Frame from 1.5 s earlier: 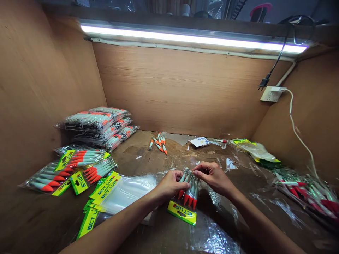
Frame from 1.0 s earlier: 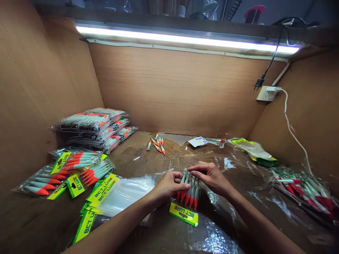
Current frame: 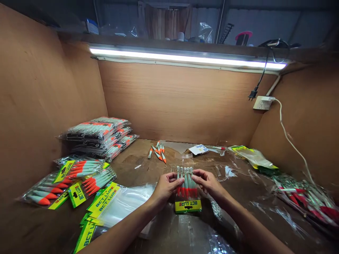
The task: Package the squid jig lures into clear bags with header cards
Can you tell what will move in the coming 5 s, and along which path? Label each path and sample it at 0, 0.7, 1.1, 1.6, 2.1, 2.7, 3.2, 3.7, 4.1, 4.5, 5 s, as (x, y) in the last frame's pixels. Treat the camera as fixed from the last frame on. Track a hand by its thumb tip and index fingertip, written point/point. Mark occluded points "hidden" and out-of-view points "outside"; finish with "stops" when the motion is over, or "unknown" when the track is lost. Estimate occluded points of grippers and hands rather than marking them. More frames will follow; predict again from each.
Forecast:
filled clear lure bag with yellow header: (187, 189) (190, 206) (186, 205) (183, 212) (185, 224) (187, 225) (187, 224) (184, 204) (185, 207) (185, 208) (185, 211)
thin clear adhesive backing strip: hidden hidden hidden (175, 170) (182, 167) hidden hidden (217, 152) hidden hidden hidden
left hand: (185, 179)/(185, 178) (183, 176)/(189, 179) (182, 176)/(187, 177) (183, 181)/(186, 186) (189, 186)/(191, 196) (190, 185)/(187, 199) (190, 184)/(188, 198) (179, 172)/(184, 171) (182, 172)/(186, 173) (182, 172)/(187, 173) (186, 178)/(187, 173)
right hand: (193, 177)/(191, 176) (192, 178)/(191, 185) (190, 176)/(184, 169) (183, 175)/(182, 177) (192, 166)/(191, 169) (189, 172)/(190, 177) (188, 179)/(190, 182) (220, 145)/(215, 151) (220, 168)/(209, 158) (206, 169)/(203, 164) (191, 183)/(189, 187)

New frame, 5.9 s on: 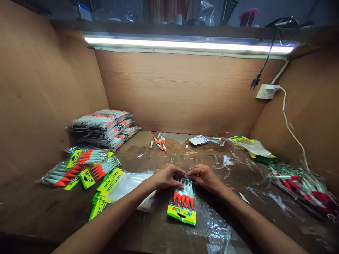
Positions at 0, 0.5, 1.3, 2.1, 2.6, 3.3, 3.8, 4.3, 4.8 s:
filled clear lure bag with yellow header: (183, 200) (183, 201) (182, 200) (82, 163) (82, 155) stops
folded white card with blue lettering: (198, 140) (198, 140) (198, 140) (198, 140) (189, 135) (146, 147) (151, 150) (146, 147) (139, 148)
orange and pale green squid jig: hidden hidden hidden hidden (159, 148) (162, 148) (151, 153) (143, 154) (138, 155)
left hand: (184, 191)/(187, 175) (181, 204)/(187, 178) (182, 190)/(178, 175) (90, 148)/(77, 141) (161, 156)/(154, 138) (145, 157)/(136, 144) (147, 162)/(143, 147) (142, 158)/(136, 143) (137, 158)/(128, 146)
right hand: (189, 176)/(187, 177) (203, 192)/(189, 182) (194, 185)/(192, 171) (195, 176)/(191, 172) (185, 141)/(185, 134) (166, 149)/(168, 150) (162, 148)/(163, 150) (161, 141)/(158, 139) (164, 140)/(165, 141)

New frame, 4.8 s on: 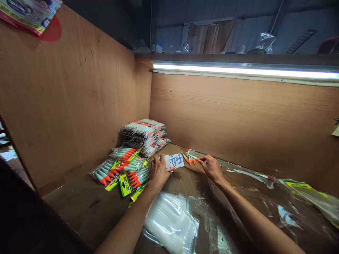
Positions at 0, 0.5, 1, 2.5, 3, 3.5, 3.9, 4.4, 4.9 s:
folded white card with blue lettering: (173, 162) (173, 161) (170, 158) (175, 159) (175, 161) (178, 165) (171, 164) (171, 158) (182, 164)
orange and pale green squid jig: (172, 169) (173, 168) (170, 165) (174, 167) (175, 169) (177, 172) (175, 169) (172, 164) (182, 171)
orange and pale green squid jig: (200, 160) (176, 164) (170, 162) (174, 164) (175, 167) (178, 169) (175, 166) (172, 161) (182, 168)
orange and pale green squid jig: hidden hidden hidden (174, 161) (175, 164) (177, 166) (174, 162) (171, 158) (182, 165)
orange and pale green squid jig: hidden hidden hidden hidden hidden (183, 156) (177, 162) (170, 155) (181, 161)
left hand: (170, 172)/(164, 157) (170, 170)/(166, 155) (167, 167)/(161, 153) (169, 170)/(166, 155) (170, 172)/(167, 156) (173, 175)/(169, 157) (171, 174)/(167, 156) (169, 168)/(163, 152) (179, 176)/(174, 155)
right hand: (200, 160)/(200, 161) (183, 155)/(179, 154) (182, 158)/(179, 159) (192, 149)/(192, 147) (187, 149)/(187, 147) (192, 155)/(191, 155) (176, 157)/(177, 157) (176, 153)/(178, 151) (199, 158)/(195, 156)

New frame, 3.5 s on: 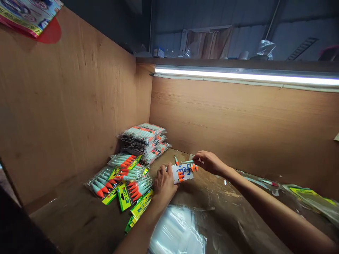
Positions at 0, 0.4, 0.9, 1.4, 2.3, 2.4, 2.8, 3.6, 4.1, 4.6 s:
folded white card with blue lettering: (182, 173) (174, 173) (175, 166) (186, 172) (242, 219) (241, 226) (240, 226) (241, 218) (257, 229) (260, 230)
orange and pale green squid jig: (181, 181) (178, 177) (175, 173) (186, 180) (246, 232) (246, 232) (248, 231) (251, 230) hidden hidden
orange and pale green squid jig: (181, 177) (178, 174) (174, 169) (186, 176) (244, 226) (245, 226) (247, 226) (250, 224) hidden hidden
orange and pale green squid jig: (180, 174) (177, 170) (173, 166) (185, 173) (243, 221) (244, 221) (245, 220) (248, 218) hidden hidden
orange and pale green squid jig: (186, 163) (179, 170) (172, 162) (184, 169) (242, 216) (243, 216) (243, 215) (245, 212) hidden hidden
orange and pale green squid jig: hidden hidden hidden (195, 160) (243, 211) (243, 210) (243, 209) (243, 206) hidden hidden
left hand: (176, 184)/(171, 164) (173, 183)/(169, 164) (171, 176)/(165, 159) (183, 185)/(177, 162) (239, 238)/(229, 198) (249, 250)/(230, 204) (245, 252)/(234, 207) (244, 232)/(237, 199) (261, 236)/(252, 229) (264, 239)/(256, 231)
right hand: (196, 162)/(194, 162) (179, 164)/(179, 164) (178, 159)/(180, 156) (204, 166)/(200, 164) (254, 211)/(247, 208) (256, 227)/(244, 211) (256, 246)/(246, 213) (262, 216)/(255, 200) (276, 220)/(262, 204) (294, 214)/(282, 201)

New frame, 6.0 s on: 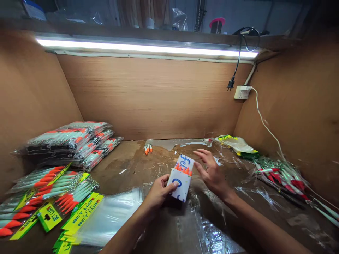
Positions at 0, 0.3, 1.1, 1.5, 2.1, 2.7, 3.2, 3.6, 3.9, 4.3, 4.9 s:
folded white card with blue lettering: (181, 179) (185, 172) (184, 182) (179, 178) (185, 180) (184, 182) (186, 184) (186, 184) (186, 182) (185, 184) (186, 186)
clear bag with yellow header card: hidden (110, 216) (102, 212) (148, 204) (149, 186) (144, 197) (146, 201) (146, 201) (147, 199) (146, 202) (148, 203)
orange and pale green squid jig: hidden hidden hidden hidden (180, 187) (183, 193) (185, 195) (185, 194) (185, 192) (185, 194) (187, 195)
orange and pale green squid jig: hidden hidden hidden hidden (180, 183) (182, 189) (184, 190) (184, 189) (185, 188) (184, 190) (186, 190)
orange and pale green squid jig: hidden hidden hidden hidden (180, 180) (181, 185) (183, 186) (183, 185) (183, 183) (183, 186) (185, 186)
left hand: (179, 183)/(180, 179) (187, 190)/(186, 171) (129, 188)/(125, 184) (174, 180)/(174, 177) (152, 174)/(151, 182) (154, 187)/(149, 193) (153, 192)/(150, 195) (154, 189)/(148, 197) (155, 186)/(148, 196) (156, 190)/(151, 198) (157, 192)/(151, 200)
right hand: (195, 165)/(193, 155) (180, 182)/(186, 161) (191, 194)/(186, 167) (181, 182)/(179, 178) (194, 189)/(189, 165) (197, 188)/(186, 166) (198, 191)/(187, 168) (198, 189)/(187, 166) (197, 189)/(188, 164) (197, 191)/(187, 166) (199, 193)/(188, 169)

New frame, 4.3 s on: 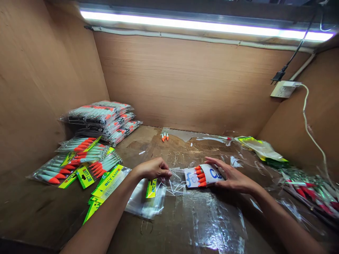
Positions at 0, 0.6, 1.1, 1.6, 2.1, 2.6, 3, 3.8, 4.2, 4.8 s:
folded white card with blue lettering: (203, 176) (204, 177) (205, 176) (202, 179) (201, 180) (202, 181) (201, 181) (202, 183) (201, 148) (187, 136)
clear bag with yellow header card: (168, 183) (169, 185) (170, 184) (170, 186) (167, 177) (169, 177) (174, 173) (178, 177) (200, 161) (200, 149)
left hand: (175, 175)/(168, 181) (175, 177)/(168, 183) (175, 174)/(167, 182) (177, 178)/(170, 185) (189, 191)/(186, 177) (192, 179)/(191, 181) (196, 187)/(194, 175) (203, 205)/(201, 168) (209, 162)/(204, 148) (191, 138)/(195, 131)
right hand: (216, 184)/(207, 158) (218, 186)/(207, 162) (218, 186)/(208, 161) (217, 190)/(205, 164) (208, 194)/(200, 165) (205, 194)/(199, 164) (204, 193)/(196, 174) (203, 195)/(197, 173) (220, 165)/(229, 142) (217, 161)/(222, 144)

